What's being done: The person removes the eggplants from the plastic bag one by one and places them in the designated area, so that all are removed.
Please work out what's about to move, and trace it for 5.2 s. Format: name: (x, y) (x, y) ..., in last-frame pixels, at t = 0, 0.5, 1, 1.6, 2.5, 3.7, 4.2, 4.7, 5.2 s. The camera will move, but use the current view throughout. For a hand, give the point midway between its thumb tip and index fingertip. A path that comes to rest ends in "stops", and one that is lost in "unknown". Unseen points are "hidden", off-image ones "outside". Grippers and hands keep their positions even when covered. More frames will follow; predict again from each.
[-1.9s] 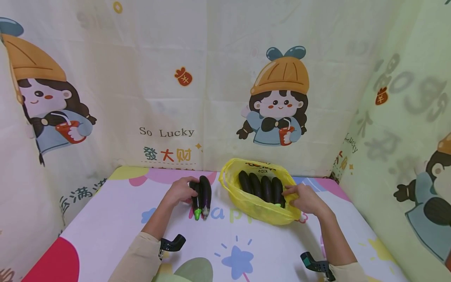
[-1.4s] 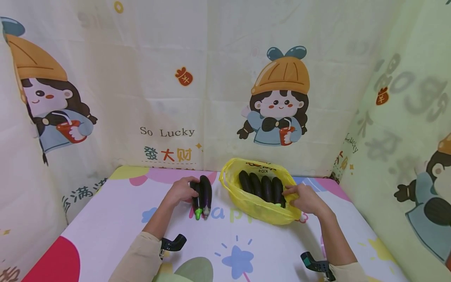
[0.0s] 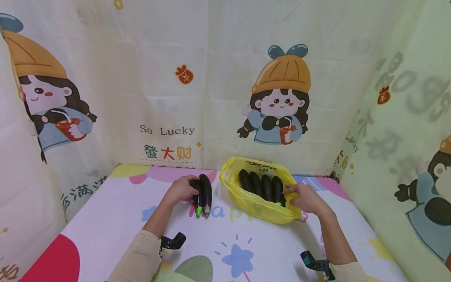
left hand: (197, 188) (197, 188) (196, 188) (196, 188) (192, 183) (246, 178) (251, 181) (252, 184) (252, 187)

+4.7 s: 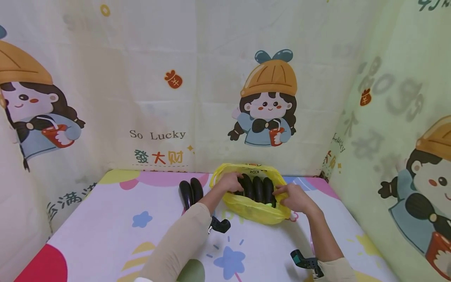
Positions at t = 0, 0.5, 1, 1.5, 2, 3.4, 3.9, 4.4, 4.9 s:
dark eggplant with green stem: (238, 186) (238, 184) (238, 182) (240, 181) (242, 182) (230, 185) (213, 185) (201, 185) (191, 186)
left hand: (243, 186) (243, 189) (241, 187) (244, 182) (246, 180) (234, 186) (217, 185) (205, 184) (194, 185)

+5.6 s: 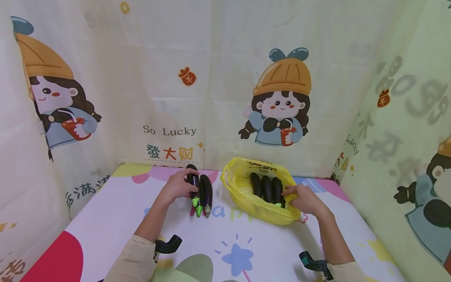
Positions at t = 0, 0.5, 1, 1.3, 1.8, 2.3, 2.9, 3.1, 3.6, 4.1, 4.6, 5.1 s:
dark eggplant with green stem: (193, 183) (187, 185) (184, 192) stops
left hand: (196, 183) (189, 185) (186, 190) (187, 193) (187, 192) (186, 191) (186, 189) (186, 189) (186, 189) (183, 188) stops

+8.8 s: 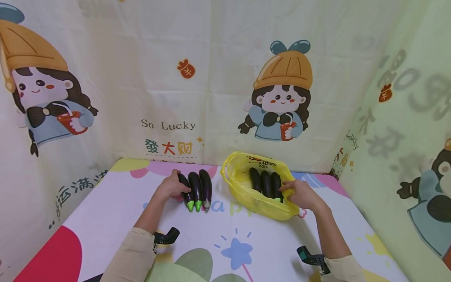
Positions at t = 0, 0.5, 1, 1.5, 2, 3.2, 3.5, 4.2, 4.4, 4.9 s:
left hand: (182, 182) (182, 182) (181, 181) (195, 168) (235, 176) (262, 184) (262, 185) (261, 180) (260, 175) (262, 169)

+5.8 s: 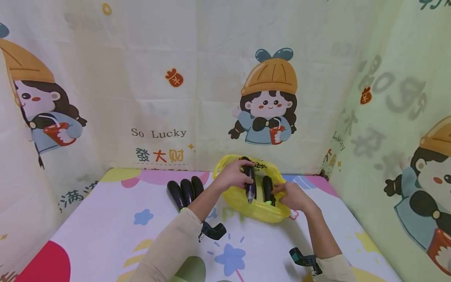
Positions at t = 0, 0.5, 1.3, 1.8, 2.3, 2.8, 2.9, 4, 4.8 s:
dark eggplant with purple stem: (249, 179) (235, 186) (200, 186) (183, 187) (169, 190) (165, 196) (165, 197) (168, 204) (170, 204)
left hand: (255, 175) (240, 181) (203, 181) (185, 183) (172, 185) (165, 189) (164, 190) (167, 197) (168, 196)

